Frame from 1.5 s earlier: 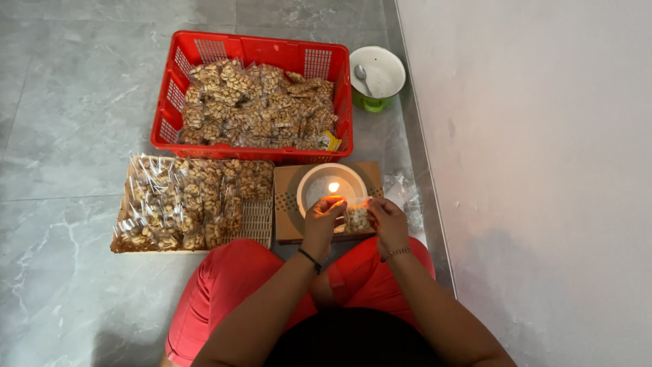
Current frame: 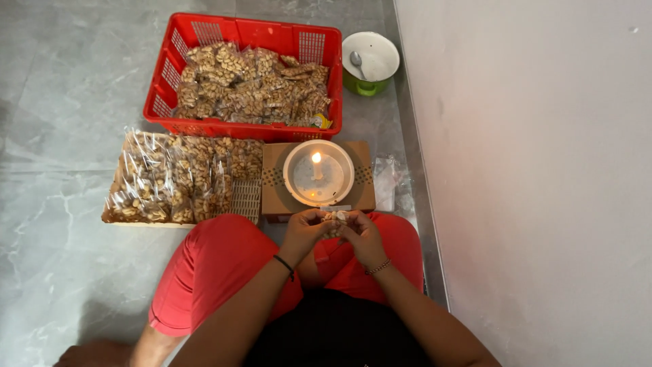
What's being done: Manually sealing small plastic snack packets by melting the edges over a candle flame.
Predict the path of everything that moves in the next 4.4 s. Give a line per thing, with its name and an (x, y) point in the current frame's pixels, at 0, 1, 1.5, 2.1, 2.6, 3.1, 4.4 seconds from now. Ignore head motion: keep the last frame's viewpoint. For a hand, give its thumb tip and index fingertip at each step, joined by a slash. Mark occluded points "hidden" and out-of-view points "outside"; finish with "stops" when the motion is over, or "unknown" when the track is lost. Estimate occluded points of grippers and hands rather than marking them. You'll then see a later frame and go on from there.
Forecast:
small clear peanut snack packet: (335, 220) (335, 217) (336, 220) (336, 218) (291, 212) (242, 97) hidden
left hand: (338, 222)/(334, 217) (339, 222)/(335, 217) (327, 212)/(324, 197) (335, 224)/(332, 213) (292, 210)/(288, 201) (224, 105)/(208, 105) (231, 190)/(233, 191)
right hand: (339, 226)/(342, 220) (338, 223)/(339, 218) (342, 222)/(341, 218) (342, 225)/(340, 219) (343, 223)/(338, 212) (333, 225)/(329, 222) (331, 225)/(327, 222)

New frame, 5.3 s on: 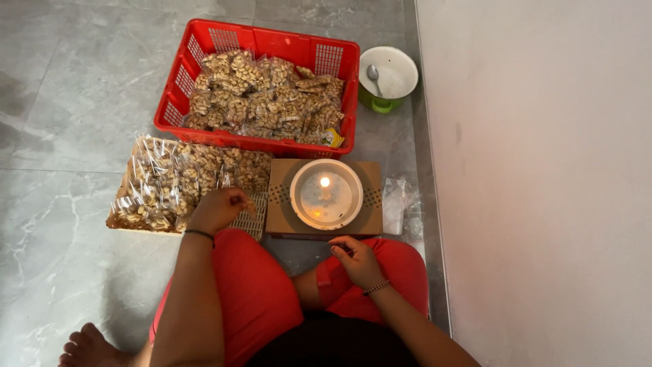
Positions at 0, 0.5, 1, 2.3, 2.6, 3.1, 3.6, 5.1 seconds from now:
small clear peanut snack packet: (242, 205) (330, 290) (337, 255) (333, 256) (332, 258) (337, 262) (335, 266) (328, 251)
left hand: (245, 205)/(248, 206) (322, 284)/(324, 281) (344, 259)/(343, 241) (340, 243)/(339, 242) (337, 242)/(334, 239) (331, 242)/(334, 236) (331, 246)/(333, 243) (330, 237)/(331, 239)
right hand: (333, 248)/(330, 244) (336, 265)/(329, 261) (346, 244)/(345, 244) (343, 245)/(343, 243) (345, 245)/(343, 242) (348, 248)/(344, 239) (349, 250)/(343, 247) (349, 236)/(342, 236)

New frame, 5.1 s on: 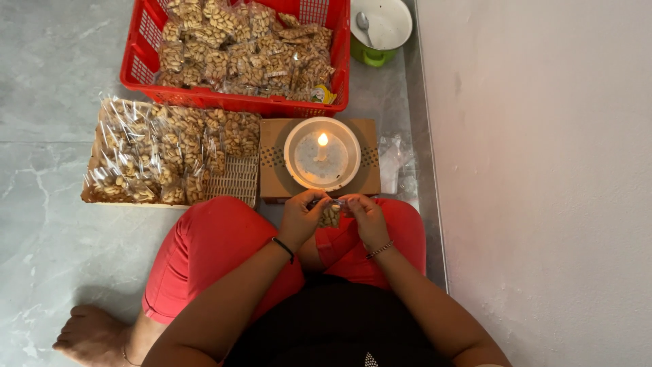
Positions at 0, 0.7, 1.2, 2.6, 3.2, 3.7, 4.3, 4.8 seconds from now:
small clear peanut snack packet: (329, 213) (327, 213) (318, 193) (313, 170) (319, 169) (326, 168) (334, 170) (336, 173)
left hand: (331, 199)/(331, 201) (329, 198)/(329, 199) (307, 182)/(308, 183) (299, 158)/(297, 164) (306, 157)/(305, 160) (313, 155)/(312, 157) (321, 153)/(320, 157) (321, 162)/(317, 168)
right hand: (349, 197)/(341, 198) (330, 201)/(329, 202) (327, 179)/(327, 181) (320, 153)/(320, 157) (329, 149)/(328, 152) (334, 148)/(334, 151) (346, 152)/(344, 155) (349, 151)/(349, 156)

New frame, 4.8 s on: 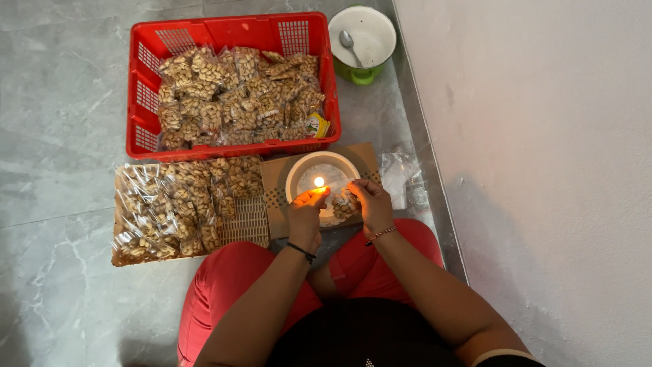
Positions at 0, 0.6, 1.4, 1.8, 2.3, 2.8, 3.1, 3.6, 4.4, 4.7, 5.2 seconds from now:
small clear peanut snack packet: (342, 205) (336, 206) (314, 234) (323, 239) (327, 256) (329, 253) (332, 248) (330, 237) (336, 209) (334, 208) (326, 210)
left hand: (326, 194)/(324, 200) (319, 192)/(319, 197) (305, 221)/(306, 220) (314, 233)/(315, 233) (322, 241)/(322, 243) (321, 246)/(322, 244) (325, 245)/(322, 238) (321, 228)/(320, 228) (325, 191)/(325, 196) (323, 190)/(324, 195) (316, 190)/(318, 194)
right hand: (350, 184)/(351, 187) (340, 186)/(340, 191) (318, 217)/(318, 217) (330, 224)/(329, 222) (328, 236)/(329, 238) (335, 236)/(336, 239) (339, 234)/(340, 238) (339, 228)/(337, 225) (345, 191)/(344, 195) (342, 191)/(342, 198) (336, 190)/(339, 200)

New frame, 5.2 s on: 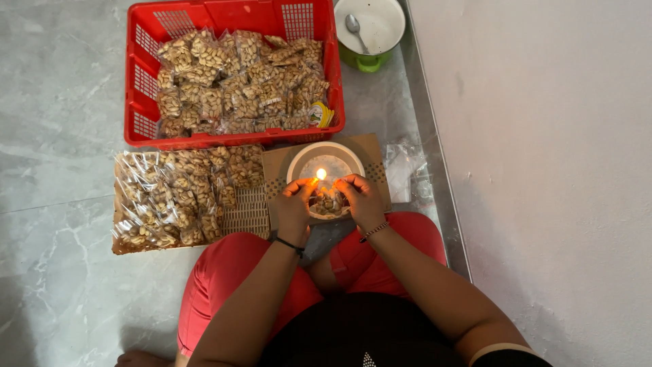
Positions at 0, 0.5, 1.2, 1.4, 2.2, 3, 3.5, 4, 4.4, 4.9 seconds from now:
small clear peanut snack packet: (326, 201) (316, 201) (331, 200) (331, 200) (323, 208) (331, 222) (334, 227) (328, 239) (334, 242) (335, 226)
left hand: (317, 180)/(318, 184) (304, 183)/(306, 186) (321, 181)/(324, 188) (319, 180)/(323, 187) (313, 190)/(314, 191) (331, 207)/(328, 206) (333, 222)/(331, 208) (332, 215)/(330, 228) (330, 213)/(331, 227) (340, 234)/(332, 222)
right hand: (336, 182)/(339, 192) (325, 183)/(326, 189) (340, 181)/(343, 190) (339, 180)/(343, 190) (327, 194)/(329, 199) (336, 210)/(334, 214) (339, 211)/(338, 215) (336, 224)/(339, 236) (345, 222)/(341, 237) (331, 236)/(335, 239)

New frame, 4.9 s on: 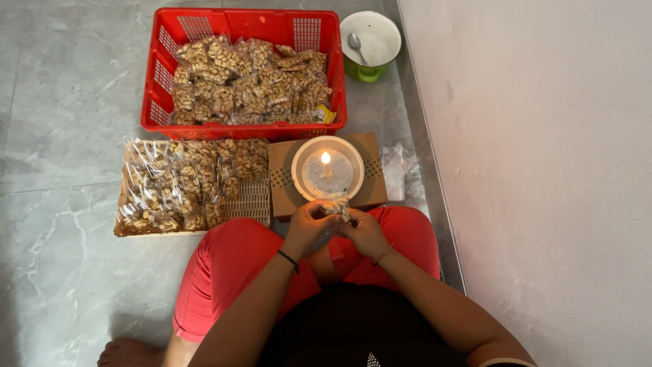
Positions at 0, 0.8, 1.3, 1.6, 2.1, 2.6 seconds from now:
small clear peanut snack packet: (337, 211) (333, 212) (334, 213) (333, 214) (335, 213) (288, 191)
left hand: (342, 218)/(335, 207) (340, 208)/(332, 212) (342, 208)/(332, 215) (338, 207)/(330, 214) (341, 211)/(331, 215) (288, 191)/(286, 195)
right hand: (333, 220)/(336, 224) (334, 220)/(339, 221) (335, 219)/(341, 221) (333, 220)/(338, 219) (336, 223)/(338, 215) (346, 219)/(344, 217)

